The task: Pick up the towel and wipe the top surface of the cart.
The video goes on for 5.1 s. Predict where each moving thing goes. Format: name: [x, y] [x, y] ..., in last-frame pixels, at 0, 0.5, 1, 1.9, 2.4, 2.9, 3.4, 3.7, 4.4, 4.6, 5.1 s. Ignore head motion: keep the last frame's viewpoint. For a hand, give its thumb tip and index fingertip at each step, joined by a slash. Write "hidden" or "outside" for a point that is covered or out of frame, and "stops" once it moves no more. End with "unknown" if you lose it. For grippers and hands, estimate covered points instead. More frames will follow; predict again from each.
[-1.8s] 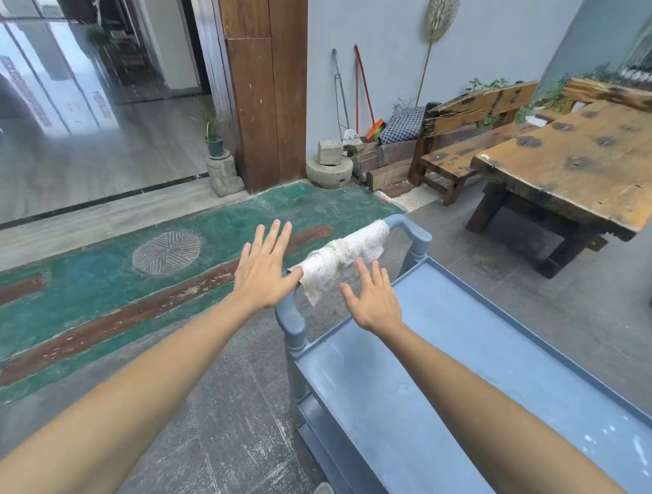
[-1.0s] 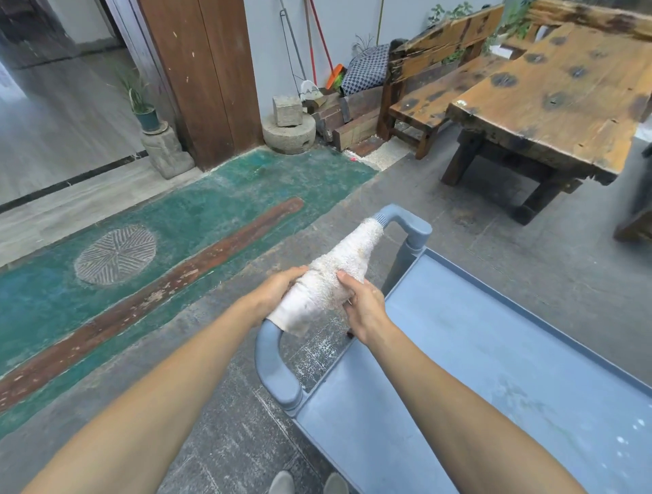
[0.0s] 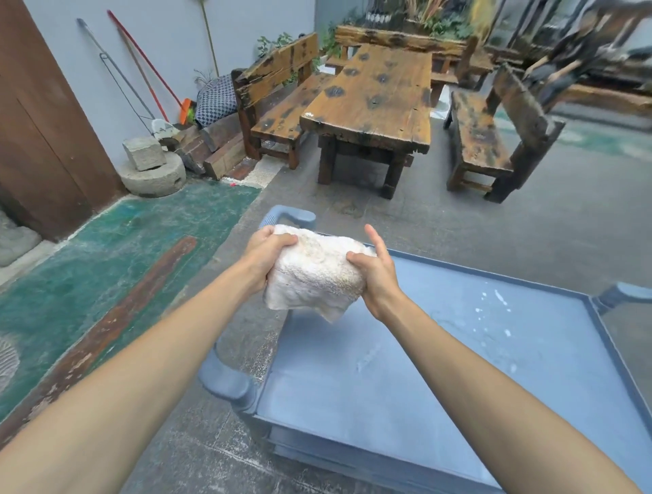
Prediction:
white towel: [317, 272] [480, 322] [597, 373] [590, 446] [588, 443] [570, 382] [547, 319] [548, 312] [580, 402] [605, 438] [610, 436]
left hand: [296, 242]/[293, 237] [458, 277]/[455, 277] [571, 355]/[575, 337] [486, 398]/[475, 380] [450, 396]/[445, 369] [449, 396]/[445, 370] [452, 363]/[444, 339] [455, 363]/[454, 339] [456, 362]/[454, 339] [458, 362]/[455, 339] [462, 363]/[457, 338]
right hand: [346, 259]/[361, 226] [524, 317]/[525, 308] [642, 390]/[632, 365] [601, 439]/[598, 418] [550, 430]/[563, 404] [541, 363]/[550, 348] [529, 304]/[534, 295] [530, 297]/[530, 286] [547, 401]/[542, 374] [569, 434]/[568, 407] [568, 428]/[572, 404]

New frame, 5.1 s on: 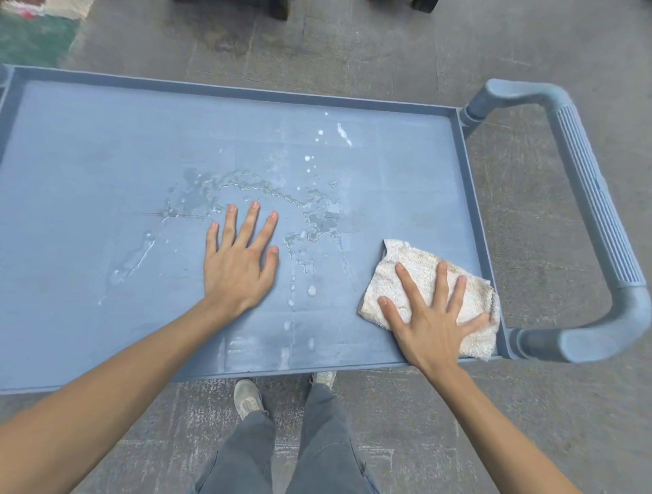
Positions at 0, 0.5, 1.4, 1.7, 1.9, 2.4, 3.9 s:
white towel: [430, 298] [399, 193] [351, 138] [347, 183] [347, 224] [341, 323] [308, 194]
left hand: [270, 247]/[268, 214] [272, 245]/[269, 212] [267, 243]/[268, 211] [262, 241]/[265, 210] [262, 241]/[265, 210] [256, 247]/[255, 218] [236, 268]/[223, 227]
right hand: [386, 299]/[402, 269] [359, 184]/[374, 164] [309, 138]/[315, 114] [302, 193]/[306, 162] [301, 242]/[305, 205] [304, 342]/[295, 306] [265, 197]/[266, 165]

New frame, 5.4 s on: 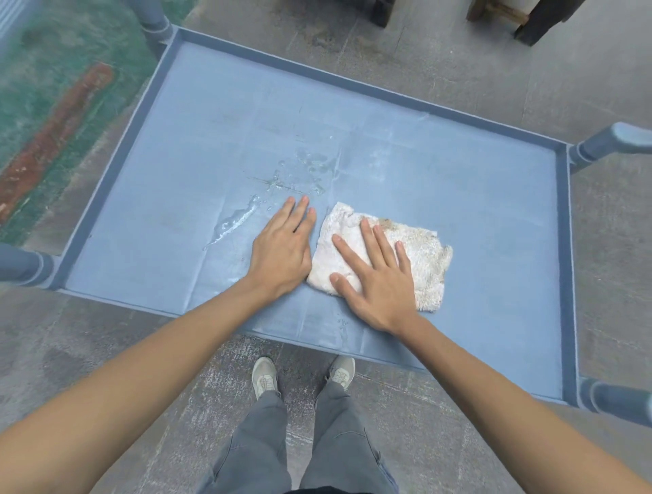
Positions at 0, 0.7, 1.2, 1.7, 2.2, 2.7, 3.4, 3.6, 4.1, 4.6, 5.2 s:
white towel: [379, 258] [361, 303] [350, 211] [333, 110] [324, 137] [248, 265] [237, 259] [226, 231] [219, 96] [220, 90] [162, 238]
left hand: [300, 240]/[309, 209] [168, 202]/[171, 176] [166, 200]/[170, 174] [173, 196]/[174, 168] [171, 196]/[173, 168] [159, 190]/[170, 171] [107, 147]/[118, 141] [107, 145]/[117, 140] [116, 167]/[119, 141] [116, 155]/[126, 144] [125, 168]/[136, 156]
right hand: [337, 274]/[340, 237] [316, 318]/[317, 282] [309, 208]/[316, 180] [290, 103]/[296, 82] [280, 140]/[288, 113] [204, 282]/[203, 247] [192, 276]/[180, 246] [182, 243]/[172, 214] [172, 85]/[175, 61] [170, 84]/[182, 57] [94, 252]/[104, 210]

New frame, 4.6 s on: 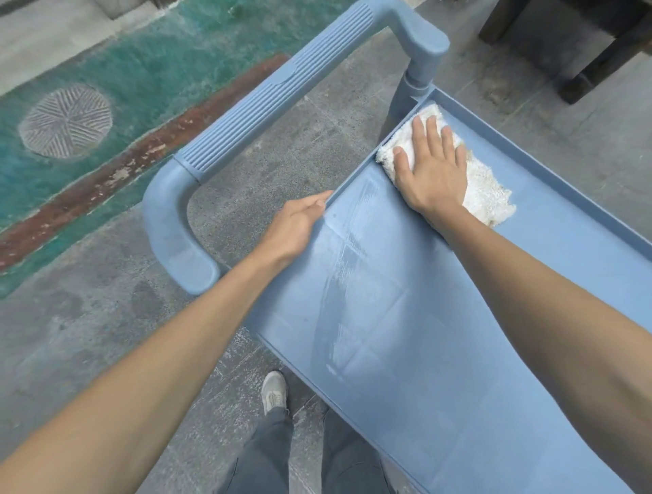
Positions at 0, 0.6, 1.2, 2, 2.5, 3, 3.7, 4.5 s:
white towel: [444, 170] [333, 311] [309, 346] [430, 348] outside outside [594, 373] outside
left hand: [324, 205]/[332, 191] [323, 216]/[332, 203] [321, 205]/[340, 193] [318, 207]/[331, 198] [364, 225]/[357, 181] [537, 285]/[545, 249] [518, 281]/[536, 249] [523, 285]/[535, 252]
right hand: [401, 149]/[420, 122] [269, 299]/[290, 255] [256, 350]/[252, 305] [411, 357]/[414, 318] outside outside [547, 370]/[567, 333] outside

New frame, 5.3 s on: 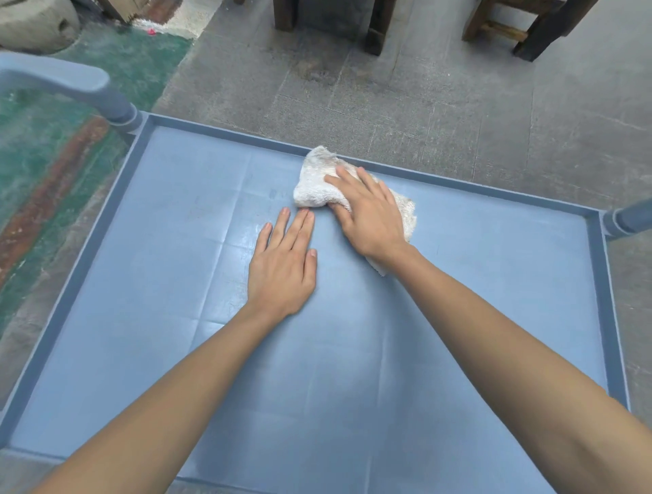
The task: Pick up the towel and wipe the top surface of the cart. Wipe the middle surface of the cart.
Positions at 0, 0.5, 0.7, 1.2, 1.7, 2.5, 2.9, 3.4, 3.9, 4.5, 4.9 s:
white towel: [352, 202] [516, 276] [508, 281] [412, 391] outside [282, 421] [315, 369] [365, 358] [330, 386] [338, 396] [337, 362]
left hand: [308, 250]/[305, 215] [308, 253]/[305, 217] [311, 255]/[305, 218] [290, 430]/[299, 375] outside [211, 443]/[202, 416] [264, 376]/[259, 356] [275, 374]/[263, 345] [272, 359]/[264, 345] [272, 362]/[263, 344] [275, 366]/[278, 343]
right hand: [334, 203]/[329, 178] [495, 277]/[506, 247] [490, 288]/[501, 261] [434, 391]/[408, 373] outside [277, 413]/[276, 407] [314, 364]/[311, 362] [352, 356]/[356, 347] [311, 399]/[306, 370] [335, 409]/[321, 394] [329, 370]/[321, 351]

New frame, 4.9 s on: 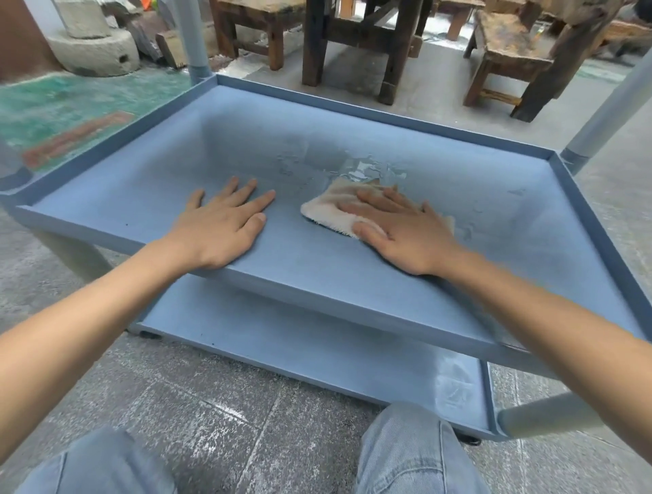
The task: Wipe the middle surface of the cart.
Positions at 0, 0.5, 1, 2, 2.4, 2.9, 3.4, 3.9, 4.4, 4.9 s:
white towel: [372, 212] [383, 169] [371, 232] [518, 201] [517, 203] [275, 185] [270, 190] [508, 235] [570, 286] [306, 228]
left hand: [260, 211]/[272, 188] [264, 214]/[273, 189] [279, 209]/[268, 198] [305, 222]/[318, 199] [302, 207]/[294, 180] [278, 178]/[261, 152] [254, 169]/[224, 163] [250, 196]/[227, 175] [250, 198]/[225, 175] [199, 175]/[192, 190]
right hand: [357, 220]/[343, 198] [351, 162]/[357, 151] [356, 255]/[338, 232] [498, 189]/[502, 180] [490, 181]/[490, 172] [255, 185]/[252, 161] [242, 188]/[236, 164] [496, 226]/[485, 209] [543, 259]/[535, 245] [267, 208]/[280, 188]

